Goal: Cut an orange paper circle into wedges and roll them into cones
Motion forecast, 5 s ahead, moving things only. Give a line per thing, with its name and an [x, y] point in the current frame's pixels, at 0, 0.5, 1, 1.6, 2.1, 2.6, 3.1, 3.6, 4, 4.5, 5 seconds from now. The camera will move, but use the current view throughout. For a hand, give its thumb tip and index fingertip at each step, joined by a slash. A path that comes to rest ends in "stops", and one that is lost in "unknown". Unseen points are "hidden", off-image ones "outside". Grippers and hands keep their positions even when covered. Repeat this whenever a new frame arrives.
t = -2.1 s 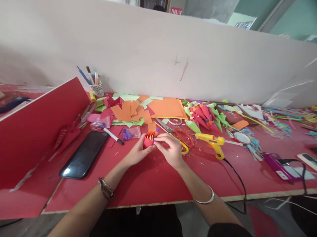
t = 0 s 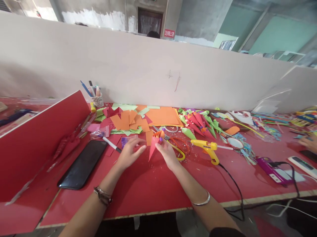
red and orange paper cone: [155, 142] [152, 146] hidden hidden hidden hidden [150, 161] stops
clear bag of purple pom-poms: [126, 142] [130, 142] [141, 143] [144, 149] [144, 155] [147, 158] [123, 141] [121, 146] [119, 151] stops
small purple pom-pom: hidden hidden hidden hidden hidden hidden [156, 143] [152, 146] [151, 148] [147, 148] hidden
left hand: [144, 145]/[146, 143] [131, 145]/[130, 134] [141, 148]/[143, 138] [146, 150]/[147, 141] [146, 152]/[150, 142] [149, 154]/[151, 146] [126, 140]/[122, 130] [133, 146]/[131, 133] [152, 155]/[154, 146] [152, 151]/[153, 144] [152, 149]/[151, 155]
right hand: [154, 144]/[153, 138] [151, 150]/[157, 149] [151, 149]/[147, 142] [145, 158]/[141, 150] [141, 167]/[140, 162] [146, 161]/[146, 164] [159, 142]/[156, 144] [153, 146]/[154, 144] [149, 150]/[149, 146] [149, 152]/[146, 147] [150, 152]/[147, 149]

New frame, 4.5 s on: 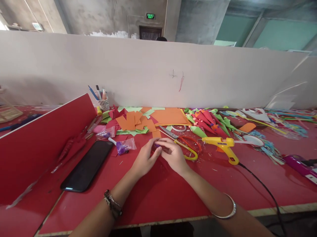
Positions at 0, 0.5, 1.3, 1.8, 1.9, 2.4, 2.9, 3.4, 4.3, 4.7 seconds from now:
red and orange paper cone: [161, 154] [161, 154] [161, 154] [161, 154] [161, 154] [161, 154] [161, 154] [156, 152] [158, 144] [157, 143]
small purple pom-pom: [156, 144] hidden hidden [169, 140] hidden hidden hidden hidden [162, 144] [162, 143]
left hand: [161, 148]/[161, 140] [161, 145]/[160, 152] [140, 132]/[140, 143] [145, 136]/[148, 133] [145, 135]/[149, 136] [149, 138]/[152, 138] [153, 143]/[151, 145] [159, 156]/[152, 157] [161, 149]/[158, 151] [162, 148]/[157, 152]
right hand: [158, 148]/[154, 143] [159, 148]/[156, 146] [171, 136]/[170, 142] [168, 139]/[166, 133] [166, 141]/[165, 134] [163, 144]/[161, 145] [160, 147]/[159, 149] [159, 146]/[158, 147] [164, 144]/[163, 143] [164, 143]/[163, 143]

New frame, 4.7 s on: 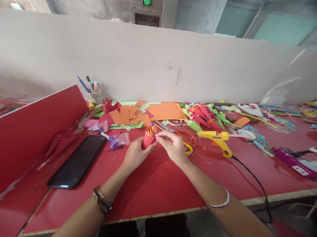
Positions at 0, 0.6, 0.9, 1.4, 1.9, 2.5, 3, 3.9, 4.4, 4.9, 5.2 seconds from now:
red and orange paper cone: [149, 138] [149, 137] [149, 137] [149, 137] [149, 137] [149, 139] [142, 132] [147, 133] [144, 132] [144, 132] [141, 126]
small purple pom-pom: [156, 138] [156, 138] [155, 138] [155, 138] [155, 138] [150, 142] [142, 135] hidden hidden hidden hidden
left hand: [156, 143]/[151, 147] [154, 142]/[149, 145] [154, 142]/[149, 146] [154, 142]/[149, 145] [154, 142]/[150, 145] [155, 147]/[153, 152] [151, 141]/[149, 144] [147, 143]/[142, 145] [145, 142]/[142, 143] [146, 142]/[142, 143] [145, 139]/[144, 143]
right hand: [158, 138]/[156, 137] [160, 135]/[159, 136] [164, 133]/[160, 141] [163, 133]/[157, 139] [158, 136]/[159, 140] [150, 147]/[148, 139] [153, 137]/[150, 134] [187, 112]/[189, 110] [186, 110]/[188, 109] [183, 109]/[186, 107] [168, 112]/[168, 115]

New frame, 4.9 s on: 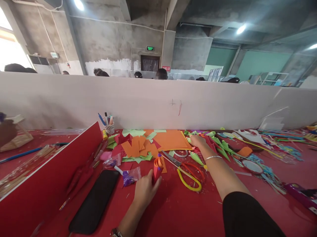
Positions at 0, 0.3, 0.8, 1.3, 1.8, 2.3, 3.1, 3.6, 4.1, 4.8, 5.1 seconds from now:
red and orange paper cone: [158, 169] [155, 164] [170, 162] [165, 168] [166, 166] [165, 171] [163, 170] [163, 172] [164, 171] stops
small purple pom-pom: hidden hidden hidden hidden [151, 165] [158, 173] [159, 173] [160, 173] [164, 175] [167, 173] hidden
left hand: [158, 177]/[155, 178] [158, 175]/[157, 179] [159, 178]/[161, 176] [153, 168]/[153, 171] [151, 167]/[152, 164] [159, 175]/[159, 171] [160, 177]/[161, 175] [159, 176]/[159, 174] [159, 174]/[156, 170] [158, 173]/[157, 171] [160, 176]/[157, 164]
right hand: [189, 140]/[191, 138] [176, 147]/[176, 148] [169, 170]/[166, 169] [170, 175]/[170, 184] [169, 177]/[167, 171] [170, 176]/[164, 172] [169, 177]/[162, 173] [169, 178]/[161, 172] [168, 180]/[163, 172] [166, 182]/[164, 185] [168, 180]/[163, 185]

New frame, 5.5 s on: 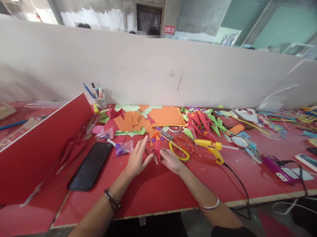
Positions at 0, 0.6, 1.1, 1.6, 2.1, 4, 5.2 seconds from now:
red and orange paper cone: [158, 144] [264, 118] [213, 130] stops
clear bag of purple pom-poms: [124, 148] [124, 148] [124, 148] [124, 148] [126, 148] [130, 159] [128, 157]
large orange paper sheet: [166, 117] [166, 117] [166, 117] [166, 117] [166, 117] [164, 116] [151, 114]
left hand: [151, 153]/[148, 136] [148, 150]/[150, 140] [148, 151]/[151, 144] [147, 149]/[148, 143] [130, 154]/[126, 141] [130, 162]/[133, 152] [131, 163]/[131, 151]
right hand: [160, 150]/[152, 152] [250, 131]/[240, 127] [217, 137]/[218, 139] [242, 131]/[238, 129] outside/[299, 129] [174, 114]/[177, 113] [152, 127]/[153, 124]

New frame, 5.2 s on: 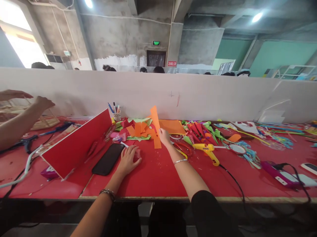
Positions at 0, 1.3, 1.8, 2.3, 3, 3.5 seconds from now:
large orange paper sheet: [156, 121] [167, 126] [167, 126] [166, 120] [165, 121] [166, 124]
left hand: [139, 158]/[140, 148] [159, 133]/[159, 129] [166, 133]/[166, 130] [164, 127]/[164, 126] [162, 128]/[168, 126] [162, 132]/[165, 130]
right hand: [156, 132]/[158, 131] [159, 137]/[157, 138] [156, 141]/[154, 140] stops

